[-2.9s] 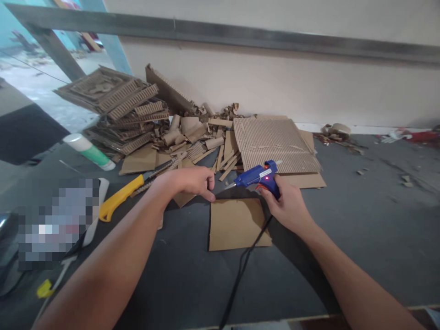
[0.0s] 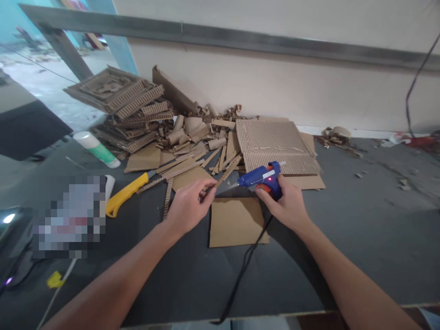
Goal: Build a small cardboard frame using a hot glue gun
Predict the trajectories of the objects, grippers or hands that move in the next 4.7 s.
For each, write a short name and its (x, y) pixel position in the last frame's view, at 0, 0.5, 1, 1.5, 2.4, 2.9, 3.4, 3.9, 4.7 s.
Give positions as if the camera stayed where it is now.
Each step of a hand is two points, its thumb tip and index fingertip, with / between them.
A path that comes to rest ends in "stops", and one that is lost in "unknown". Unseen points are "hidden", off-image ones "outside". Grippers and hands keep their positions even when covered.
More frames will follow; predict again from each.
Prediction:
blue hot glue gun: (262, 178) (255, 185) (264, 176) (257, 184) (260, 179) (259, 181) (258, 180) (258, 179) (260, 183)
right hand: (259, 190)/(270, 192) (258, 192)/(265, 195) (260, 187)/(269, 189) (251, 195)/(261, 184) (259, 191)/(270, 194) (254, 193)/(269, 195) (259, 192)/(269, 195) (261, 191)/(269, 195) (252, 196)/(268, 195)

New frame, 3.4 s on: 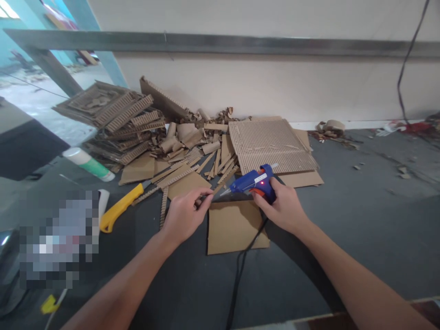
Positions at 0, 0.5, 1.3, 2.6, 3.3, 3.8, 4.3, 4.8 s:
blue hot glue gun: (254, 182) (254, 181) (256, 185) (267, 183) (260, 195) (254, 200) (255, 185) (256, 182)
thin corrugated cardboard strip: (217, 190) (217, 189) (217, 187) (220, 190) (223, 196) (223, 203) (220, 188) (214, 187)
left hand: (211, 198)/(212, 195) (211, 197)/(213, 195) (211, 197)/(212, 188) (206, 201)/(217, 192) (208, 205)/(232, 192) (216, 210)/(241, 196) (209, 199)/(221, 184) (207, 194)/(211, 188)
right hand: (256, 193)/(267, 196) (258, 192)/(266, 196) (249, 199)/(265, 197) (264, 190)/(262, 201) (260, 199)/(254, 216) (251, 205)/(250, 220) (250, 195)/(257, 202) (258, 193)/(267, 195)

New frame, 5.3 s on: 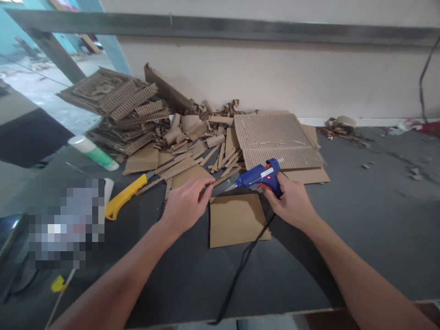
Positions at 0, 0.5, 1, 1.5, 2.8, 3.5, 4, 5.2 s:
blue hot glue gun: (261, 176) (255, 180) (247, 183) (243, 186) (269, 180) (275, 186) (284, 185) (263, 186)
right hand: (265, 188)/(271, 189) (258, 191)/(264, 189) (255, 194)/(255, 186) (251, 194)/(252, 188) (278, 192)/(279, 183) (276, 197)/(285, 194) (290, 195)/(295, 193) (272, 195)/(275, 185)

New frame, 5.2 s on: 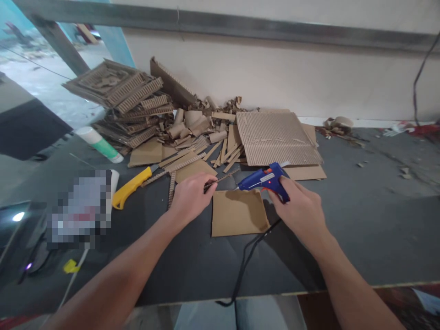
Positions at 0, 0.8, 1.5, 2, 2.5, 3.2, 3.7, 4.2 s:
blue hot glue gun: (264, 180) (263, 181) (268, 181) (277, 181) (285, 182) (287, 182) (288, 182) (293, 181)
right hand: (272, 188)/(274, 179) (270, 189)/(272, 181) (275, 190)/(277, 181) (284, 192)/(286, 181) (292, 191)/(295, 182) (292, 191)/(297, 182) (295, 191)/(298, 181) (302, 190)/(303, 182)

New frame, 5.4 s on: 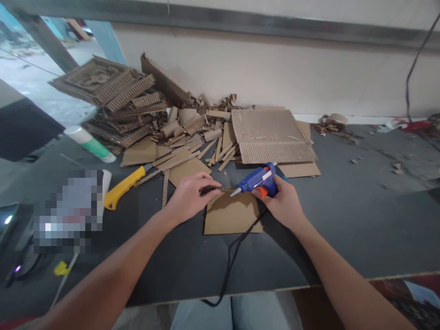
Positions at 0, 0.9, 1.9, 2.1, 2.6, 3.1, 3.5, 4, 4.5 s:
blue hot glue gun: (259, 181) (256, 183) (253, 183) (252, 182) (254, 182) (255, 182) (256, 181) (272, 173) (265, 174)
left hand: (220, 191)/(221, 189) (216, 201)/(219, 190) (217, 202)/(219, 193) (217, 202)/(219, 193) (218, 202)/(222, 190) (219, 202)/(224, 189) (219, 202)/(223, 190) (218, 202)/(223, 185) (218, 195)/(216, 194)
right hand: (254, 189)/(259, 184) (257, 190)/(260, 184) (256, 192)/(258, 189) (256, 192)/(262, 193) (257, 191)/(266, 195) (258, 191)/(264, 193) (258, 191)/(263, 193) (263, 185)/(268, 182) (259, 186)/(267, 190)

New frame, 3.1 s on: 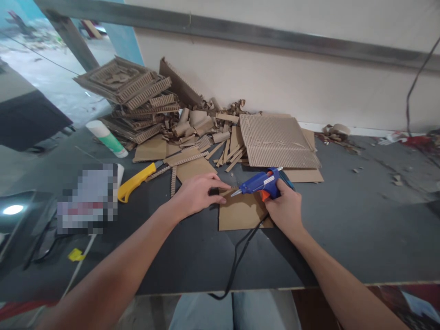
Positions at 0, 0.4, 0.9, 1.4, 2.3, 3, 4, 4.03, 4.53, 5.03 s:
blue hot glue gun: (262, 183) (263, 183) (278, 176) (271, 177) (276, 174) (276, 176) (269, 184) (269, 184) (269, 184) (275, 175)
flat cardboard rectangle: (245, 210) (244, 210) (246, 209) (245, 211) (242, 208) (242, 208) (238, 209) (238, 209) (237, 209) (233, 207)
left hand: (226, 201)/(231, 189) (226, 201)/(230, 190) (226, 201)/(231, 185) (226, 194)/(224, 193) (229, 180)/(226, 180) (228, 179)/(227, 181) (231, 183)/(230, 181) (232, 183)/(230, 181) (233, 184)/(229, 181) (221, 185)/(217, 187)
right hand: (264, 192)/(270, 195) (264, 192)/(269, 195) (269, 187)/(274, 185) (265, 188)/(272, 192) (265, 184)/(272, 188) (262, 190)/(267, 187) (258, 195)/(263, 197) stops

